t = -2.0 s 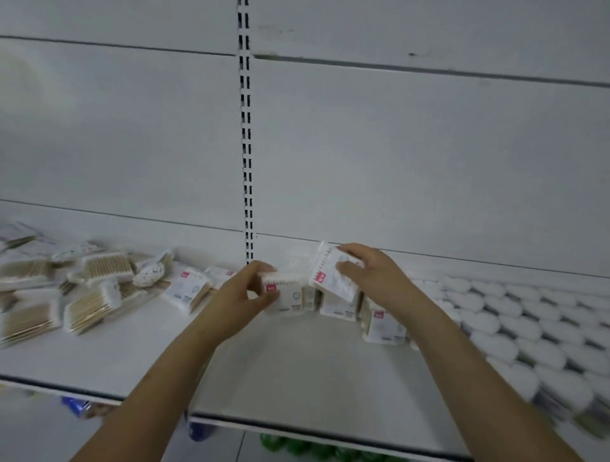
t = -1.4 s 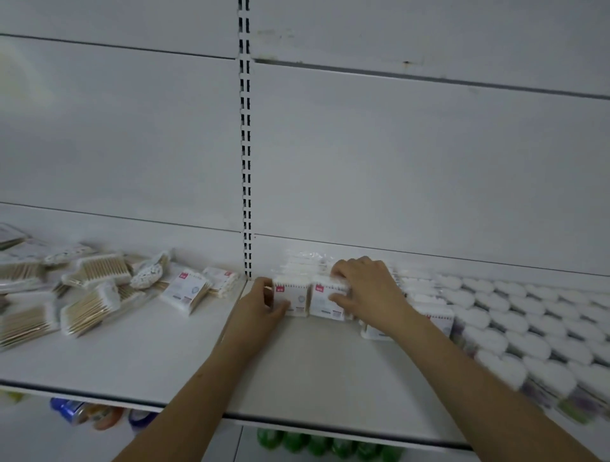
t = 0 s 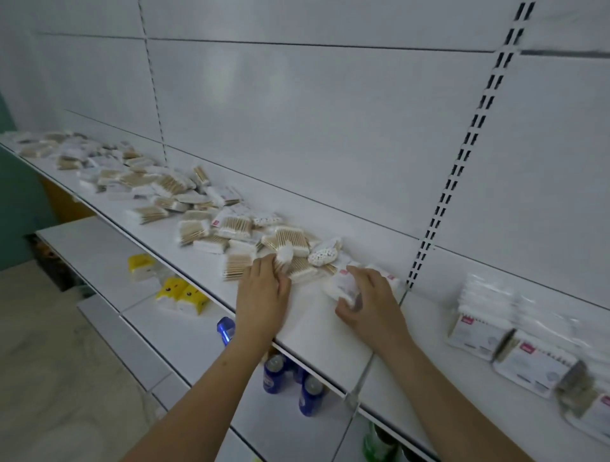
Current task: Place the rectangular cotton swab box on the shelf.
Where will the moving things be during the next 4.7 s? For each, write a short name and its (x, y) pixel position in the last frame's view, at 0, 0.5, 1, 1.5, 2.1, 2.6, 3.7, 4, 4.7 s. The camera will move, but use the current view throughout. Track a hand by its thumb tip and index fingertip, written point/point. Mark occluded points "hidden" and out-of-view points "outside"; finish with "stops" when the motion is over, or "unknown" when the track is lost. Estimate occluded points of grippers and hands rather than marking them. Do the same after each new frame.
cotton swab pack: (282, 259) (285, 277) (347, 289) (474, 341) (480, 345) stops
cotton swab pack: (343, 285) (338, 287) (399, 311) (537, 375) (542, 377) stops
cotton swab pack: hidden hidden (295, 274) (295, 274) (295, 274) (295, 274) (309, 268) (304, 263) (383, 259)
cotton swab pack: (389, 281) (389, 281) (389, 281) (389, 281) (389, 281) (389, 281) (365, 274) (357, 280) (449, 263)
left hand: (282, 272)/(277, 259) (293, 275)/(285, 268) (345, 291)/(339, 299) (469, 343)/(457, 320) (484, 358)/(457, 314) (478, 362)/(447, 304) (308, 276)/(304, 265) (305, 270)/(299, 264) (380, 262)/(377, 256)
right hand: (343, 301)/(348, 270) (327, 307)/(338, 288) (400, 314)/(404, 291) (541, 375)/(548, 352) (609, 370)/outside outside (359, 276)/(372, 273) (354, 280)/(372, 276) (456, 261)/(467, 243)

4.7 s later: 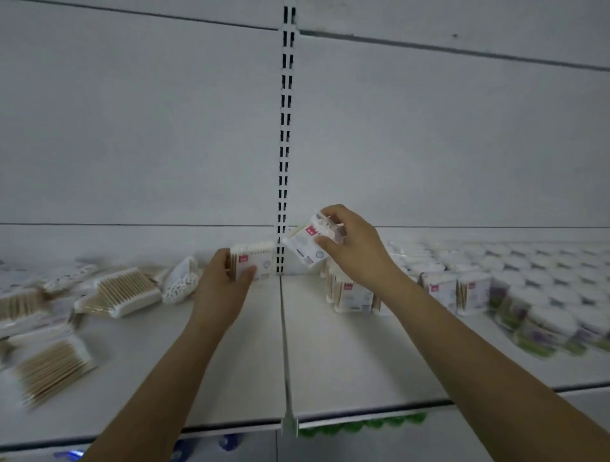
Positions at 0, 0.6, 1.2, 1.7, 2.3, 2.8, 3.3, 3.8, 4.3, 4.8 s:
cotton swab pack: (313, 240) (294, 254) (297, 258) (298, 261) hidden hidden hidden hidden hidden hidden
cotton swab pack: (51, 369) (51, 369) (51, 369) (57, 352) (135, 326) (227, 287) (259, 270) stops
cotton swab pack: (181, 280) (181, 280) (181, 280) (171, 282) (233, 260) (290, 253) (301, 267) (296, 269) stops
cotton swab pack: (127, 291) (127, 291) (127, 291) (127, 291) (127, 291) (127, 291) (127, 291) (127, 291) (144, 292) (125, 281)
cotton swab pack: (205, 283) (205, 283) (205, 283) (205, 283) (205, 283) (205, 283) (205, 283) (205, 283) (192, 281) (195, 290)
left hand: (251, 265)/(245, 261) (243, 265)/(235, 255) (193, 301)/(190, 283) (65, 364)/(45, 349) (129, 318)/(114, 325) (227, 292)/(214, 275) (254, 275)/(243, 254) (250, 281)/(236, 255) (153, 325)/(127, 289) (123, 302)/(110, 290)
right hand: (317, 236)/(318, 217) (306, 246)/(298, 235) (229, 222)/(231, 207) (176, 310)/(165, 286) (221, 269)/(234, 248) (292, 248)/(290, 231) (308, 264)/(303, 248) (286, 239)/(289, 216) (180, 301)/(194, 268) (178, 304)/(190, 278)

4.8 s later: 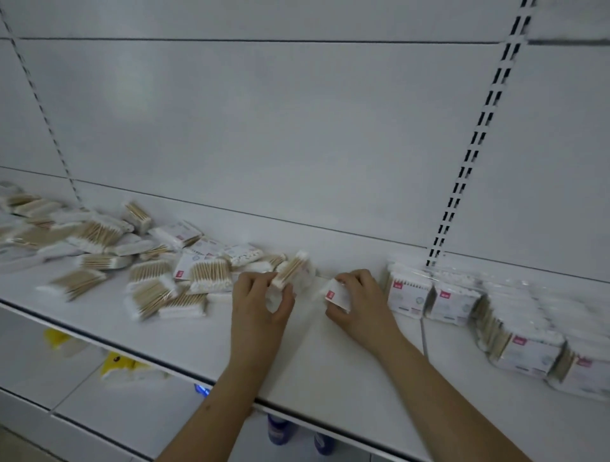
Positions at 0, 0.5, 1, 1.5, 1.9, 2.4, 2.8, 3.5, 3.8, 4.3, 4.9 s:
cotton swab pack: (291, 272) (298, 298) (399, 294) (408, 303) (413, 306) (413, 306) (413, 306) (413, 306) (413, 306) hidden hidden
cotton swab pack: (337, 294) (371, 288) (470, 301) (454, 312) (456, 314) (456, 314) (456, 314) (456, 314) (456, 314) hidden hidden
cotton swab pack: (151, 297) (151, 297) (151, 297) (151, 297) (151, 297) (151, 297) (159, 290) (138, 275) (206, 268) (403, 320) (411, 316)
cotton swab pack: (210, 275) (210, 275) (210, 275) (210, 275) (210, 275) (210, 275) (214, 278) (217, 267) (289, 249) (451, 320) (460, 332)
left hand: (288, 290)/(280, 277) (294, 292)/(290, 292) (393, 298)/(392, 279) (401, 301)/(391, 291) (393, 318)/(374, 292) (205, 334)/(193, 311) (152, 306)/(149, 283) (131, 290)/(122, 288) (190, 269)/(182, 257) (398, 304)/(402, 296) (408, 307)/(387, 270)
right hand: (327, 304)/(335, 281) (359, 289)/(359, 263) (467, 286)/(471, 277) (457, 299)/(466, 286) (402, 224)/(401, 211) (253, 282)/(254, 249) (221, 301)/(217, 272) (226, 277)/(223, 259) (298, 250)/(302, 231) (466, 314)/(460, 300) (442, 302)/(445, 262)

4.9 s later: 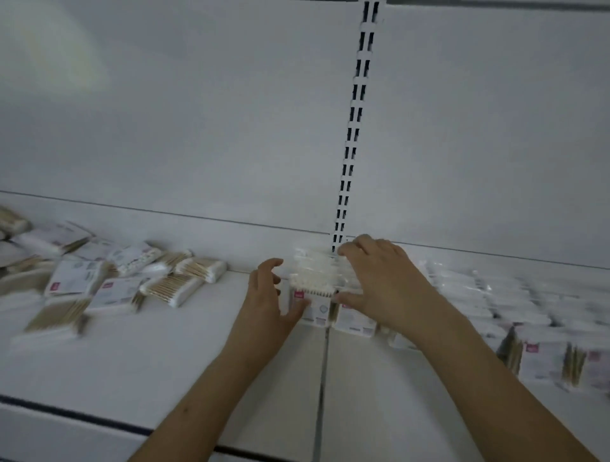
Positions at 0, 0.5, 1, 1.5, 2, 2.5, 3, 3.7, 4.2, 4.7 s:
cotton swab pack: (55, 320) (55, 320) (9, 292) (23, 301) (32, 290) (275, 304) (300, 308) (296, 314) stops
cotton swab pack: (116, 295) (116, 295) (102, 289) (112, 304) (139, 277) (345, 294) (355, 321) stops
cotton swab pack: (201, 270) (201, 270) (201, 270) (201, 270) (201, 270) (201, 270) (201, 270) (201, 270) (202, 272) (205, 253)
left hand: (304, 298)/(283, 261) (95, 336)/(85, 329) (18, 296)/outside (30, 310)/outside (44, 298)/(25, 288) (274, 305)/(268, 293) (304, 326)/(286, 293) (234, 344)/(242, 312) (180, 305)/(167, 277) (157, 284)/(150, 275)
right hand: (331, 291)/(337, 248) (120, 262)/(126, 222) (92, 296)/(105, 278) (111, 322)/(112, 290) (111, 299)/(132, 234) (353, 288)/(353, 250) (346, 325)/(364, 276) (236, 225)/(248, 195) (206, 290)/(210, 271) (203, 263)/(212, 254)

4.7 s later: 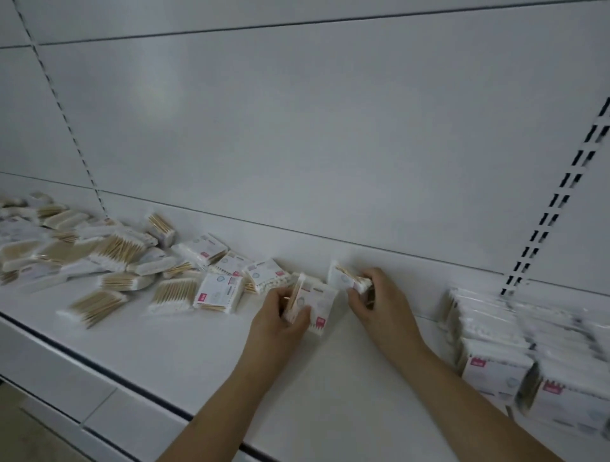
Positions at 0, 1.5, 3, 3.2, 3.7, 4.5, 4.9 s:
cotton swab pack: (311, 303) (378, 294) (372, 298) (372, 298) (372, 298) hidden hidden
cotton swab pack: (349, 280) (420, 306) (418, 311) (418, 311) (418, 311) hidden hidden
cotton swab pack: (219, 291) (219, 291) (238, 297) (232, 299) (294, 294) (364, 299) (373, 300)
cotton swab pack: (268, 275) (268, 275) (261, 271) (275, 269) (379, 273) (413, 308) (424, 316)
left hand: (307, 309)/(301, 297) (370, 290)/(363, 280) (228, 307)/(234, 302) (225, 306)/(224, 283) (284, 300)/(286, 275) (354, 292)/(355, 278) (365, 303)/(346, 272)
right hand: (348, 291)/(356, 282) (425, 290)/(432, 282) (261, 268)/(270, 246) (275, 249)/(282, 242) (385, 294)/(371, 247) (407, 293)/(425, 280) (396, 268)/(410, 248)

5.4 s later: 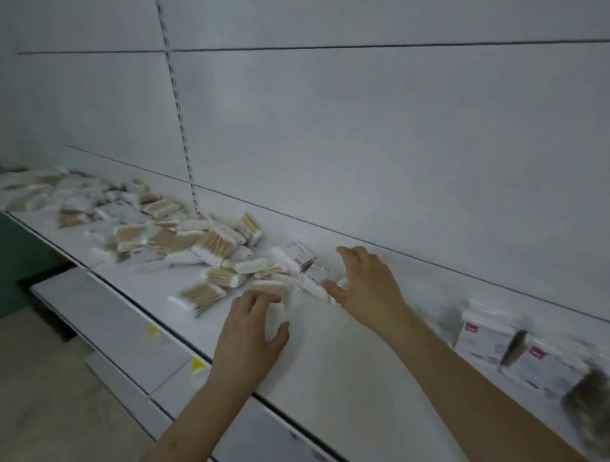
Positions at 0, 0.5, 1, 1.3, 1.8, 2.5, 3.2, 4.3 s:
cotton swab pack: (270, 292) (264, 285) (267, 289) (243, 278) (240, 276) (470, 340) (481, 350) (481, 350)
cotton swab pack: (319, 277) (315, 277) (310, 280) (293, 300) (307, 313) (539, 366) (548, 382) (548, 382)
cotton swab pack: (392, 311) (392, 311) (392, 311) (392, 311) (392, 311) (392, 311) (416, 332) (319, 288)
left hand: (286, 326)/(278, 303) (265, 298)/(253, 273) (265, 299)/(260, 286) (238, 279)/(239, 291) (235, 278)/(236, 291) (467, 343)/(459, 315) (431, 349)/(430, 313) (314, 282)/(308, 291)
right hand: (322, 278)/(338, 248) (320, 292)/(322, 286) (315, 287)/(318, 280) (292, 290)/(300, 295) (301, 315)/(293, 289) (548, 363)/(555, 339) (491, 264)/(499, 242) (373, 308)/(382, 301)

